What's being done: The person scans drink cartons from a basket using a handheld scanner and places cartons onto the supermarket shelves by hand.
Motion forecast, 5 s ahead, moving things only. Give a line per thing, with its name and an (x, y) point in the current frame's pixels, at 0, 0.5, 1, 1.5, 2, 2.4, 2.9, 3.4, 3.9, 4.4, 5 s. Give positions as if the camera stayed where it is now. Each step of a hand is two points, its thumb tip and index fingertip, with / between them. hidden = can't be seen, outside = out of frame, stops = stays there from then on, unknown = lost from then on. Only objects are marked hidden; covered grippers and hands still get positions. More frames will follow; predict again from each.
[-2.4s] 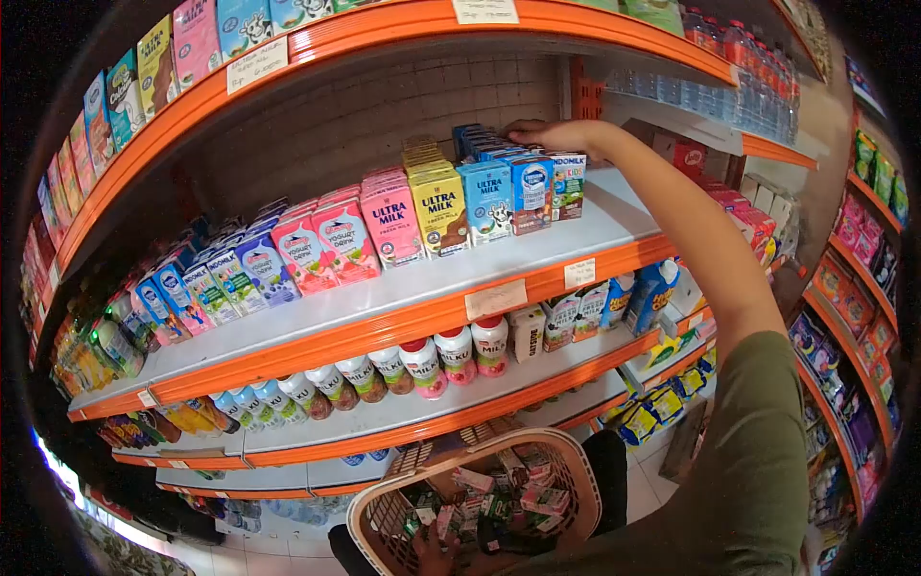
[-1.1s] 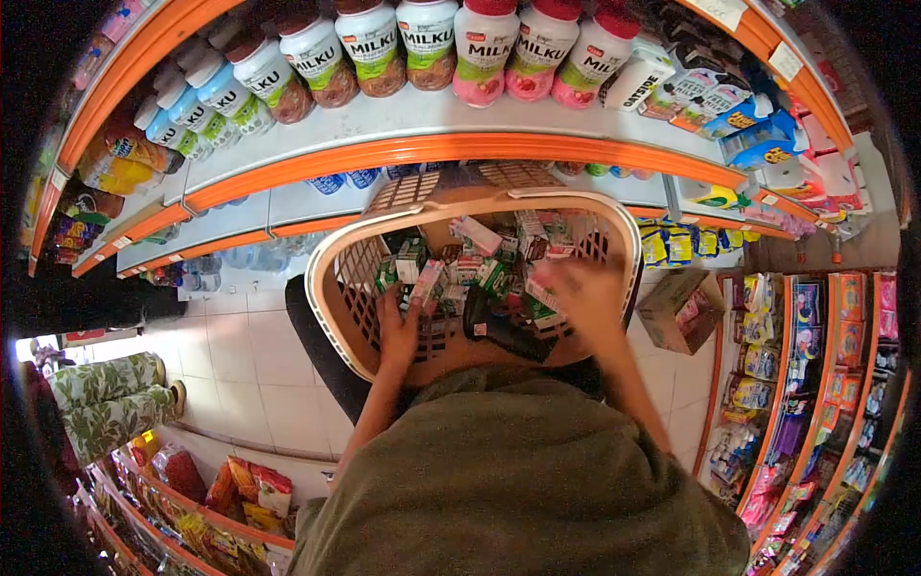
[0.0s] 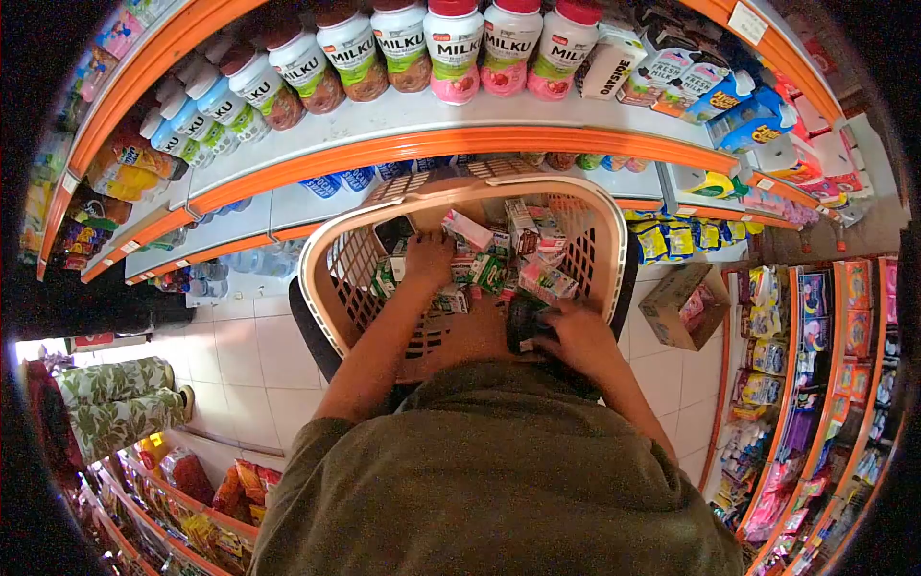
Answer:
black handheld barcode scanner: (527, 324) (474, 340) (474, 340) (474, 340) (474, 340) (474, 340) (474, 340) (485, 317) (490, 306) (493, 300) (479, 320)
bunch of small chocolate Indomilk cartons: hidden hidden (377, 317) (405, 294) (451, 297) (437, 312) (423, 321) (452, 311) (432, 308) (386, 318) (386, 307)
left hand: (442, 263)/(446, 239) (436, 280)/(432, 243) (344, 298)/(385, 287) (427, 309)/(411, 290) (466, 310)/(429, 280) (431, 314)/(438, 302) (401, 335)/(437, 297) (423, 303)/(433, 299) (420, 309)/(411, 290) (353, 310)/(382, 282) (344, 323)/(379, 281)
right hand: (538, 337)/(544, 303) (494, 219)/(509, 193) (488, 218)/(503, 196) (505, 254)/(514, 222) (477, 289)/(492, 266) (494, 263)/(517, 246) (449, 376)/(449, 350) (476, 290)/(470, 257) (474, 274)/(456, 260) (518, 324)/(515, 295) (493, 347)/(498, 353)

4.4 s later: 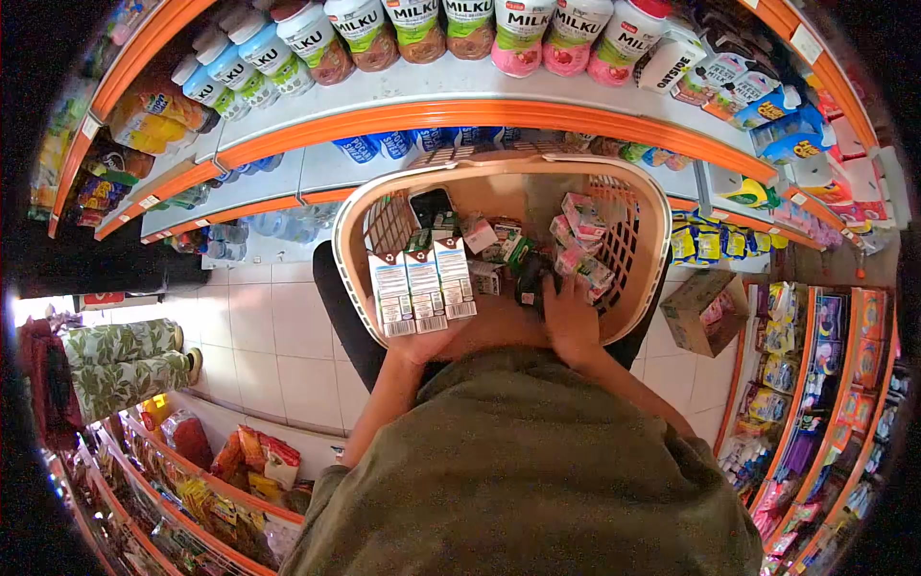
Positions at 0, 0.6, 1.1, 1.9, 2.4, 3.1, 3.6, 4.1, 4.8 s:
black handheld barcode scanner: (531, 281) (522, 298) (515, 308) (530, 302) (535, 308) stops
bunch of small chocolate Indomilk cartons: (422, 288) (424, 277) (423, 279) (379, 323) (371, 336) (360, 353) (363, 350) (359, 356) (406, 311)
left hand: (386, 277)/(421, 250) (378, 289)/(417, 249) (376, 290)/(420, 258) (327, 354)/(364, 291) unknown
right hand: (551, 308)/(552, 278) (533, 327)/(536, 334) (525, 338)/(530, 339) (543, 336)/(548, 286) (459, 214)/(420, 205) (471, 243)/(443, 213) (447, 241)/(441, 236) (451, 249)/(451, 248) (439, 318)/(436, 237)

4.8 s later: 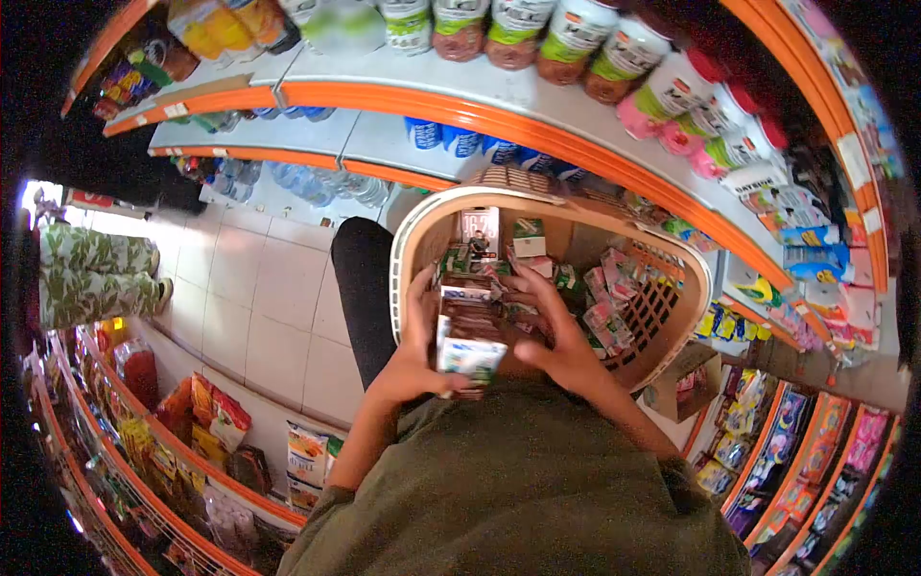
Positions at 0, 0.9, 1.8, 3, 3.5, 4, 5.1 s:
bunch of small chocolate Indomilk cartons: (469, 334) (525, 393) (517, 364) (739, 350) hidden hidden hidden
left hand: (468, 381)/(439, 271) (487, 345)/(537, 349) (498, 346)/(531, 327) (558, 353)/(615, 359) (401, 330)/(452, 255) (326, 337)/(406, 248) (368, 287)/(407, 247)
right hand: (508, 353)/(519, 267) (557, 410)/(540, 341) (538, 413)/(542, 350) (763, 403)/(808, 335) unknown

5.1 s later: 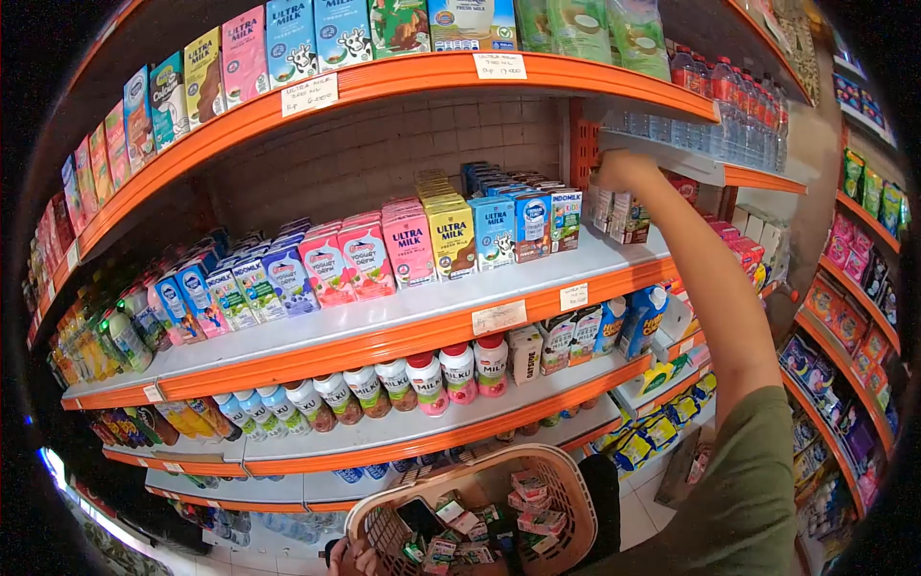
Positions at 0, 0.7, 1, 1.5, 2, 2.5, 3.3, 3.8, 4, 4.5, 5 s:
bunch of small chocolate Indomilk cartons: (616, 212) (546, 232) stops
small Indomilk Kids carton: (566, 219) (628, 257) (611, 256) (605, 251) (587, 230) (581, 235) (577, 224) (570, 222) stops
left hand: (329, 557)/(346, 537) (345, 554)/(348, 538) (349, 552)/(349, 538) (350, 553)/(349, 538) (350, 552)/(348, 539) (350, 552)/(349, 539) (333, 555)/(347, 541) (341, 554)/(349, 539) stops
right hand: (602, 177)/(607, 170) (566, 213)/(586, 173) (560, 209)/(577, 172) (557, 203)/(571, 174) (544, 189)/(565, 177) (550, 141)/(564, 135) (586, 240)/(569, 174) (573, 242)/(559, 182) (570, 242)/(558, 180) (579, 141)/(548, 171) (559, 149)/(529, 182)

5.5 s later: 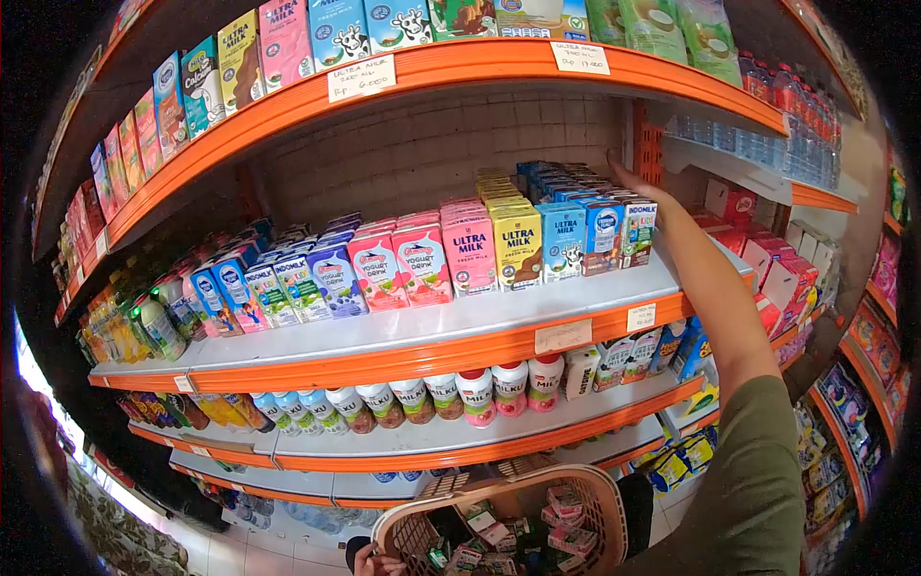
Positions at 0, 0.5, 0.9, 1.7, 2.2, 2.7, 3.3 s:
black handheld barcode scanner: (532, 554) (532, 554) (532, 554) outside outside outside outside
left hand: (367, 557)/(374, 544) (389, 568)/(393, 556) (463, 572)/(457, 563) (526, 574)/(521, 552) (569, 563)/(573, 532) (554, 532)/(572, 500) (554, 532)/(564, 506)
right hand: (606, 151)/(606, 165) (706, 150)/(682, 143) (538, 566)/(544, 535) outside/(578, 574) outside outside outside

